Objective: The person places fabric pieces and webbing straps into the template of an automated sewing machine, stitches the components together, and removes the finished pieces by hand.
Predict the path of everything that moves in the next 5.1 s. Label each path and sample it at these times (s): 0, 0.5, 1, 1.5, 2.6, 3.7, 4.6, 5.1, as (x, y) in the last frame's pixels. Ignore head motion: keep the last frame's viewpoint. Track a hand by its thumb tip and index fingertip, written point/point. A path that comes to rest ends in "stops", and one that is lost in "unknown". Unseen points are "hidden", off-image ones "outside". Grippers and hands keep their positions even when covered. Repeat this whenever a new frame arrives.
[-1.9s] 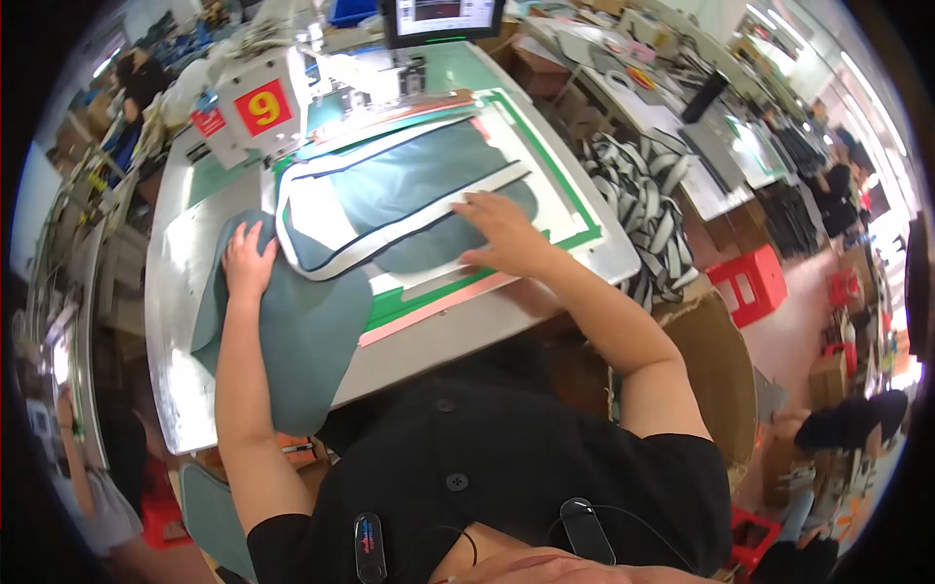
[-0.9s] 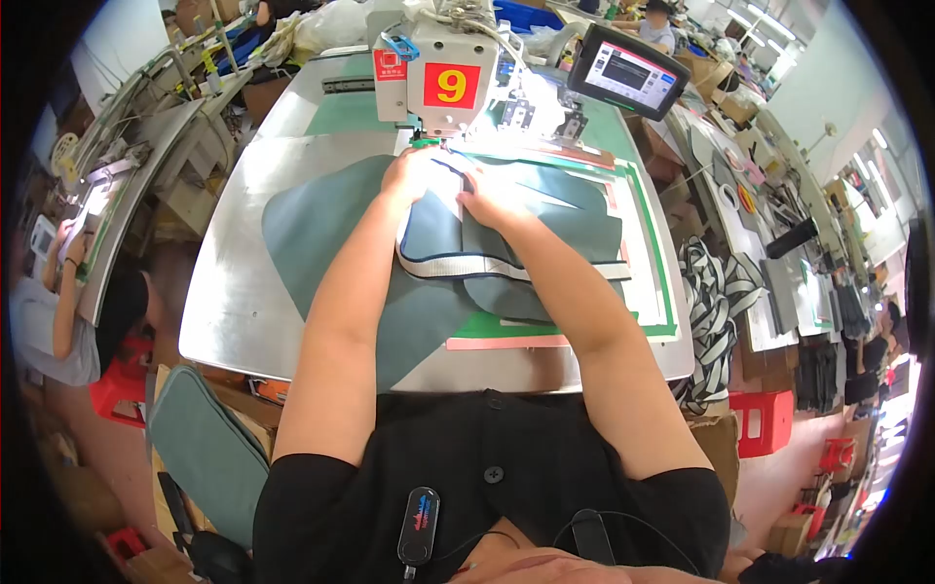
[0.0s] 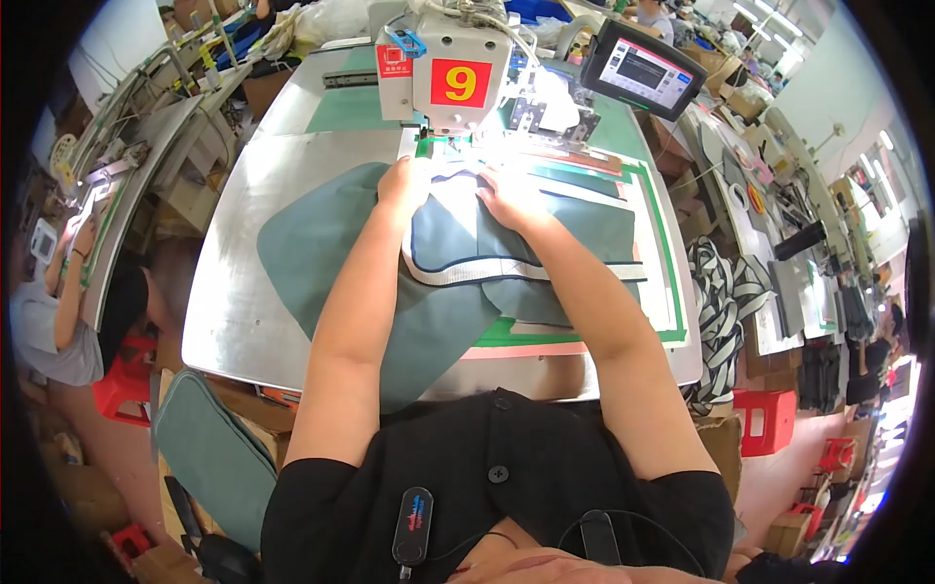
teal fabric panel with sewn striped strap: (526, 241) (530, 241) (629, 340) hidden hidden hidden hidden hidden
plain teal fabric panel: (343, 277) (343, 277) (394, 285) (396, 291) (530, 249) (527, 243) (539, 246) (551, 248)
left hand: (430, 171)/(434, 169) (426, 174)/(427, 168) (426, 174)/(427, 168) (418, 203)/(395, 195) (499, 276)/(487, 232) (487, 261)/(476, 226) stops
right hand: (478, 191)/(481, 170) (479, 193)/(480, 169) (617, 308)/(607, 295) (669, 391)/(673, 379) (583, 288)/(590, 253) (592, 274)/(595, 255) (593, 270)/(602, 249) (588, 269)/(604, 244)

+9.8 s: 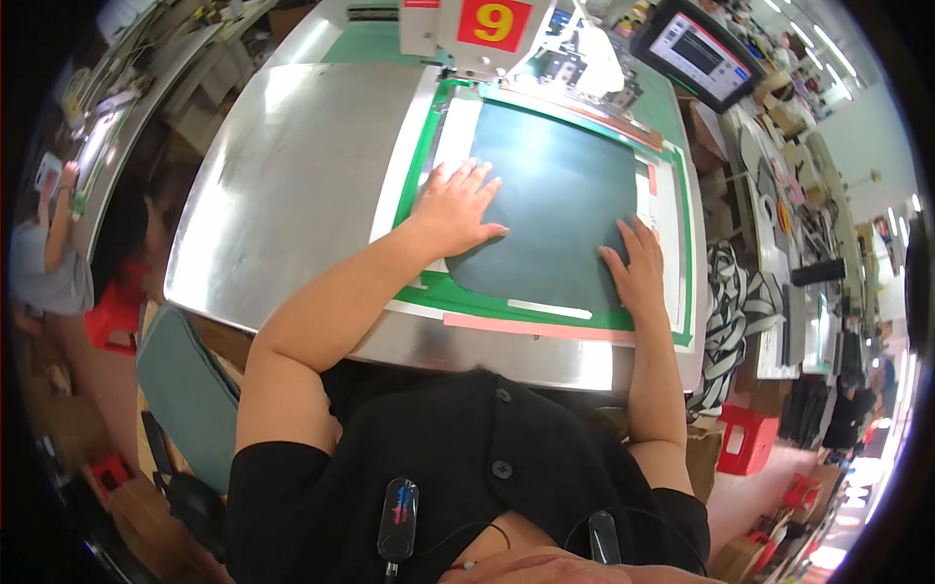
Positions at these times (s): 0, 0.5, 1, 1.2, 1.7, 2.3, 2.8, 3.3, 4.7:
black and white webbing strap: hidden hidden hidden hidden (754, 332) (797, 327) (659, 244) (603, 254) (598, 145)
left hand: (499, 229)/(494, 180) (499, 226)/(497, 180) (498, 225)/(498, 179) (497, 225)/(499, 179) (498, 204)/(497, 169) (494, 195)/(491, 168) (523, 229)/(534, 170) (500, 203)/(515, 179) (517, 156)/(499, 126)
right hand: (604, 250)/(621, 225) (603, 251)/(624, 227) (603, 249)/(625, 225) (601, 250)/(622, 226) (757, 327)/(756, 325) (823, 322)/(820, 317) (638, 206)/(617, 196) (579, 269)/(592, 249) (596, 180)/(607, 159)

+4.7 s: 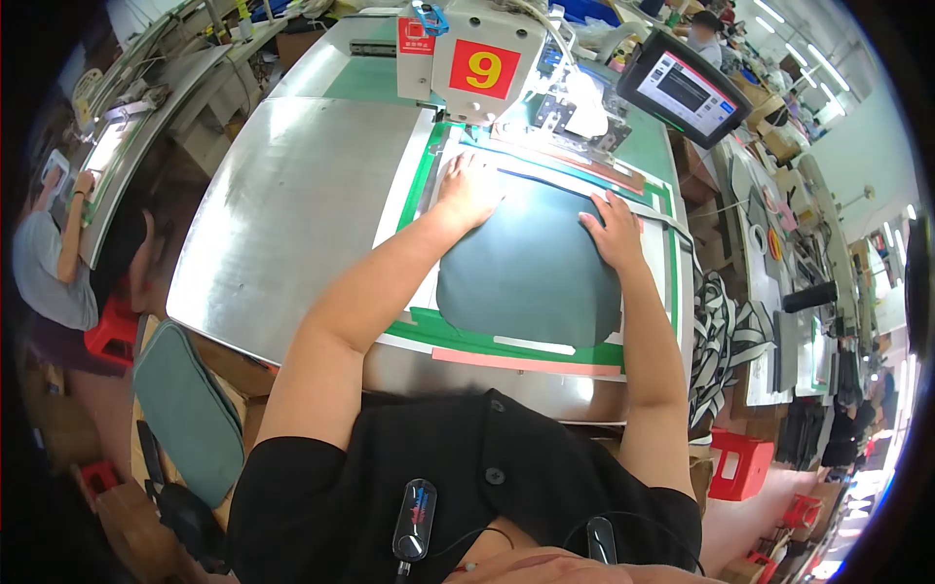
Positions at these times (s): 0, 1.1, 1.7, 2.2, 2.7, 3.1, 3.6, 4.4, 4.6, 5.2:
plain teal fabric panel: (532, 260) (532, 265) (541, 261) (516, 256) (480, 249) (446, 242) (444, 238) (433, 221) (439, 227) (423, 218)
black and white webbing strap: (584, 184) (595, 191) (598, 192) (573, 180) (559, 176) (526, 168) (553, 179) (569, 172) (574, 177) (556, 173)
left hand: (506, 196)/(489, 166) (504, 192)/(484, 159) (509, 195)/(491, 162) (482, 188)/(464, 157) (451, 179)/(433, 151) (417, 169)/(405, 144) (439, 149)/(426, 143) (487, 166)/(488, 150) (491, 166)/(492, 154) (476, 35)/(449, 32)
right hand: (582, 218)/(594, 196) (592, 217)/(598, 193) (599, 217)/(602, 194) (581, 213)/(586, 189) (546, 203)/(557, 181) (510, 201)/(531, 176) (505, 199)/(526, 170) (520, 183)/(527, 161) (521, 188)/(530, 166) (516, 189)/(523, 165)

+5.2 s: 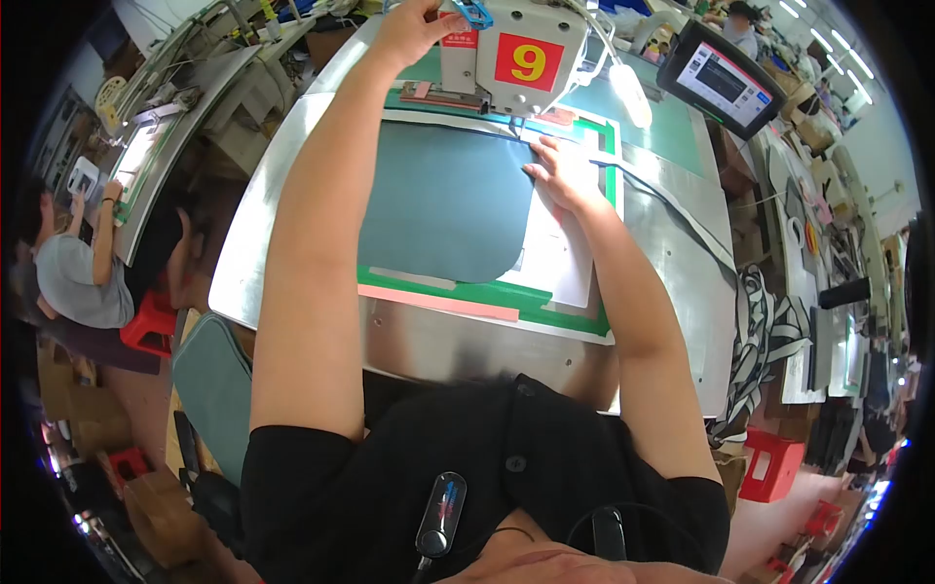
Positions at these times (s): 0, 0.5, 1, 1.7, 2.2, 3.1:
black and white webbing strap: (570, 152) (576, 152) (586, 154) (595, 151) stops
left hand: (465, 20)/(442, 20) (452, 23)/(430, 21) (440, 116)/(425, 78) (290, 241)/(290, 236) (296, 242)/(294, 237) (263, 275)/(261, 270)
right hand: (527, 167)/(534, 144) (523, 165)/(530, 144) (527, 168)/(532, 149) (667, 123)/(694, 93) (668, 124)/(697, 99) (450, 271)/(449, 251)

